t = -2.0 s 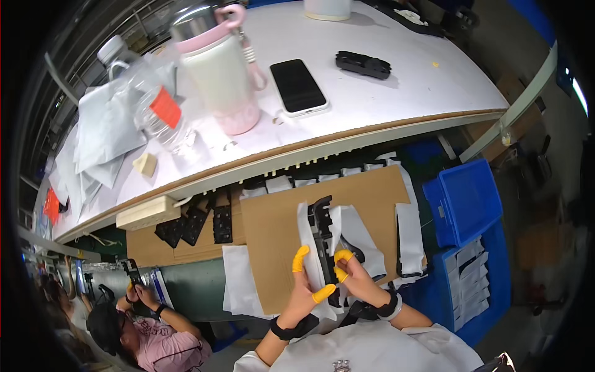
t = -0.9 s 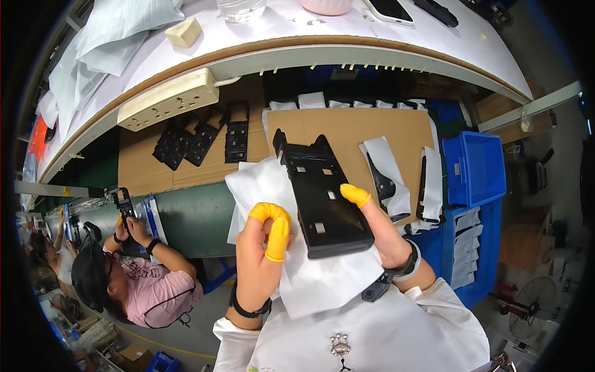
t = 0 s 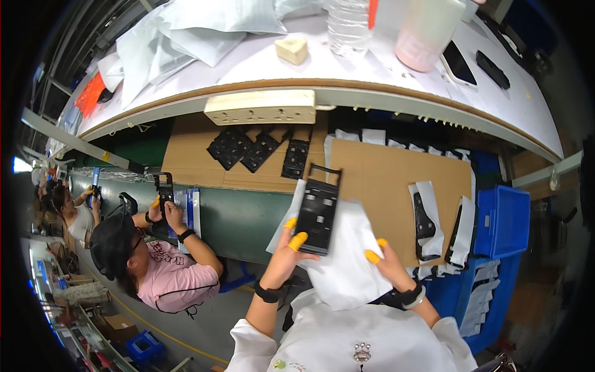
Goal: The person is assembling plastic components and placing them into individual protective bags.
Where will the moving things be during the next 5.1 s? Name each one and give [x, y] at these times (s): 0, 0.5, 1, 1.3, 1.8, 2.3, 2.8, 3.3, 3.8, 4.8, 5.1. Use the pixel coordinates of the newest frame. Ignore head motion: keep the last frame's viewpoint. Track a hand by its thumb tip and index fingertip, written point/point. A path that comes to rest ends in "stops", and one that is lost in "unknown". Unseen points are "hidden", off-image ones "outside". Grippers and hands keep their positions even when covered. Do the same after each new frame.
black plastic housing frame: [318, 212] [220, 194] [218, 199] [218, 199] [218, 199] [218, 199] [218, 199] [218, 199] hidden hidden hidden
black plastic housing frame: [423, 223] [423, 223] [423, 223] [416, 225] [395, 195] [412, 210] [409, 212] [378, 237] [322, 234] [230, 223] [230, 223]
stack of white protective bags: [346, 256] [390, 240] [453, 236] [449, 250] [410, 221] [375, 209] [406, 222] [400, 221] [382, 218] [432, 225] [463, 272]
left hand: [303, 235]/[302, 216] [239, 214]/[223, 208] [399, 217]/[409, 199] [416, 221]/[422, 220] [403, 203]/[395, 200] [405, 239]/[402, 212] [392, 241]/[405, 224] [380, 279]/[398, 274] [296, 258]/[341, 234] [401, 228]/[404, 217] [444, 251]/[456, 247]
right hand: [366, 254]/[369, 245] [407, 259]/[421, 243] [457, 261]/[470, 254] [457, 271]/[470, 259] [415, 243]/[421, 232] [401, 232]/[399, 227] [405, 243]/[410, 232] [411, 240]/[415, 227] [399, 238]/[394, 230] [453, 248]/[453, 240] [468, 295]/[470, 290]

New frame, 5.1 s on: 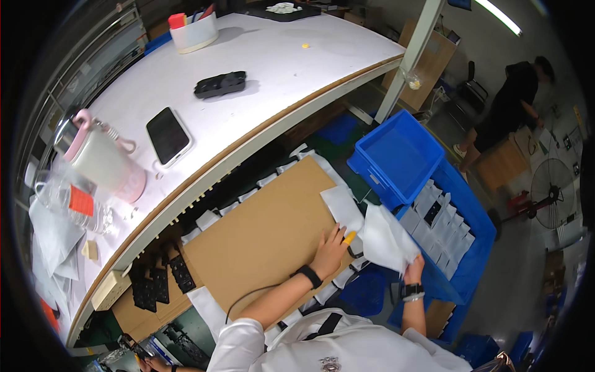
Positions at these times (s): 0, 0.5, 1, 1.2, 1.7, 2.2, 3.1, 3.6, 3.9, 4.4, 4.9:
black plastic housing frame: [346, 219] [311, 239] [231, 281] [248, 276] [258, 268] [260, 268] [202, 328] [184, 332] [178, 320] [198, 339] [198, 339]
stack of white protective bags: [388, 239] [370, 269] [281, 268] [269, 271] [248, 279] [244, 279] [275, 263] [273, 269] [275, 271] [295, 260] [285, 272]
brown cardboard sheet: [270, 237] [270, 237] [270, 237] [270, 237] [270, 237] [270, 237] [270, 237] [270, 237] [270, 237] [270, 237] [275, 248]
left hand: [340, 253]/[348, 239] [303, 241]/[313, 229] [232, 290]/[236, 285] [249, 283]/[259, 279] [273, 281]/[254, 270] [280, 289]/[254, 275] [204, 351]/[219, 314] [175, 344]/[182, 316] [204, 326]/[190, 322] [206, 319]/[198, 317] [242, 307]/[225, 304]
right hand: [411, 251]/[410, 245] [396, 271]/[394, 267] [309, 269]/[303, 266] [289, 272]/[280, 271] [284, 274]/[280, 274] [278, 279]/[275, 275] [302, 263]/[297, 252] [301, 274]/[295, 272] [305, 275]/[297, 269] [325, 267]/[315, 261] [316, 277]/[302, 271]

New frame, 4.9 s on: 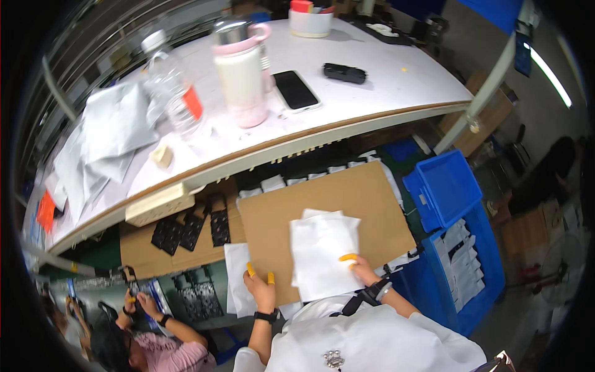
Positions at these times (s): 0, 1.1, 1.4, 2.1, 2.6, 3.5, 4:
stack of white protective bags: [325, 255] [220, 270] [205, 255] hidden hidden [282, 251] [280, 254]
brown cardboard sheet: [324, 231] [325, 222] [376, 169] hidden hidden hidden hidden
left hand: [273, 276]/[256, 267] [234, 263]/[228, 254] [235, 266]/[230, 256] [255, 222]/[251, 214] [249, 249]/[246, 243] [278, 266]/[269, 255] [289, 267]/[276, 255]
right hand: [351, 268]/[341, 259] [404, 228]/[407, 215] [429, 208]/[434, 201] [366, 127]/[369, 125] [374, 140]/[381, 139] [328, 252]/[317, 242] [307, 257]/[305, 248]

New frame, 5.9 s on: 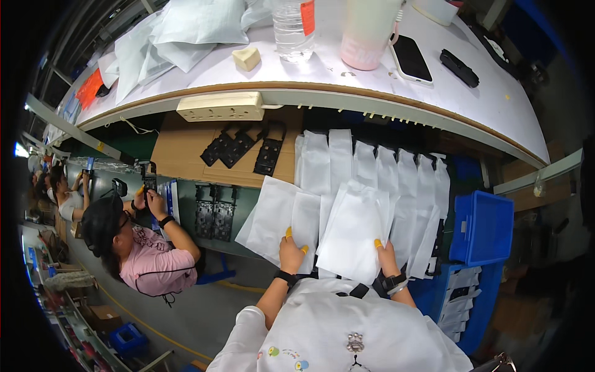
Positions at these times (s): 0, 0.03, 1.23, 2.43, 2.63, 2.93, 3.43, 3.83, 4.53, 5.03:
black plastic housing frame: hidden hidden hidden [305, 230] [305, 230] [307, 220] [293, 218] [278, 221] [243, 209] [274, 211]
stack of white protective bags: [353, 232] [352, 233] [329, 224] [351, 219] [362, 223] [356, 216] [354, 216] [352, 213] [351, 215] [353, 220]
left hand: [305, 245]/[286, 229] [304, 244]/[285, 228] [353, 253]/[353, 242] [377, 251]/[375, 242] [344, 229]/[338, 220] [308, 229]/[297, 223] [276, 228]/[276, 221] [272, 228]/[276, 219] [232, 215]/[230, 207] [252, 217]/[252, 190]
right hand: [378, 242]/[377, 235] [376, 243]/[376, 236] [359, 231]/[352, 228] [382, 234]/[374, 231] [380, 233]/[376, 227] [375, 229]/[374, 222] [370, 231]/[369, 223] [368, 221]/[368, 212] [371, 231]/[370, 225] [372, 233]/[372, 228]

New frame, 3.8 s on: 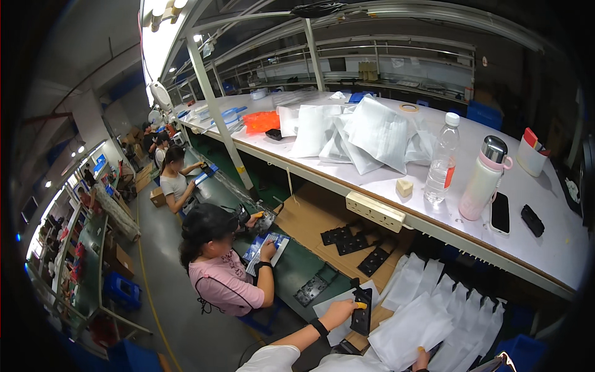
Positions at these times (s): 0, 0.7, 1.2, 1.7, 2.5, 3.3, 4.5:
black plastic housing frame: [361, 308] [357, 282] [384, 289] [369, 288] [378, 288] [370, 256] hidden
left hand: [351, 312]/[358, 307] [344, 284]/[345, 278] [367, 288]/[372, 273] [353, 308]/[354, 288] [362, 293]/[368, 289] [373, 263]/[371, 259] [387, 297]/[388, 295]
right hand: [421, 342]/[424, 336] [418, 351]/[419, 346] [418, 353]/[420, 349] [416, 354]/[419, 350] [415, 355]/[420, 354] [412, 357]/[416, 353] [410, 353]/[412, 349]

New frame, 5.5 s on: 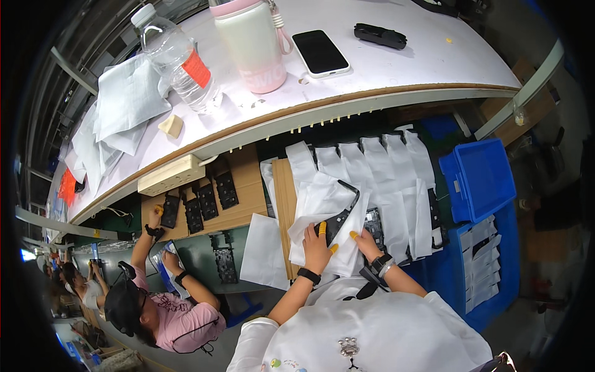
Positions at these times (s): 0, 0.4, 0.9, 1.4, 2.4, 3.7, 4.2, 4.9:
black plastic housing frame: [337, 216] [339, 218] [328, 217] [315, 219] [306, 227] hidden hidden hidden
black plastic housing frame: hidden hidden hidden hidden hidden hidden [274, 178] [332, 213]
stack of white protective bags: [325, 228] [325, 228] [324, 229] [344, 231] [348, 269] [352, 222] [344, 220] [321, 219]
left hand: [334, 244]/[321, 229] [331, 245]/[325, 238] [334, 243]/[327, 234] [309, 248]/[303, 234] [278, 241]/[295, 224] [314, 194]/[295, 187] [272, 193]/[264, 191] [321, 236]/[308, 225]
right hand: [352, 234]/[350, 229] [351, 234]/[349, 227] [337, 236]/[339, 225] [356, 236]/[350, 229] [357, 239]/[353, 233] [369, 233]/[372, 222] [367, 223]/[374, 208] [349, 218]/[341, 224]

